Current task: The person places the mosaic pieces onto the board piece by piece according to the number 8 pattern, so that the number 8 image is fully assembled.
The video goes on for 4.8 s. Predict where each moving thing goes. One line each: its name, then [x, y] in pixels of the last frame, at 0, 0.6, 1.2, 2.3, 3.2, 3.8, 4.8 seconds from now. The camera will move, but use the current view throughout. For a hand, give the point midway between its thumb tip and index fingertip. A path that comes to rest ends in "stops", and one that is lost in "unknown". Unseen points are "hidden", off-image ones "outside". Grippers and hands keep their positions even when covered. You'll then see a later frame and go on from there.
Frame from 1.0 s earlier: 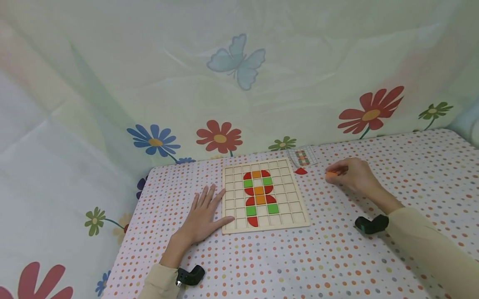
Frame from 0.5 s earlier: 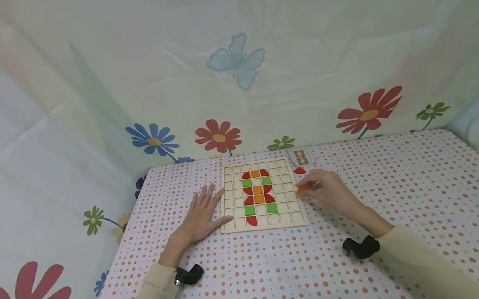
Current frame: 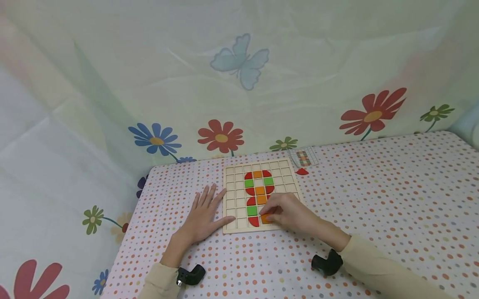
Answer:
red quarter-circle mosaic piece: [302, 172] [302, 172] [302, 172] [303, 171] [286, 207] [280, 215] [275, 219]
right hand: [274, 218] [271, 220] [275, 217] [311, 174] [291, 204] [287, 215] [284, 218]

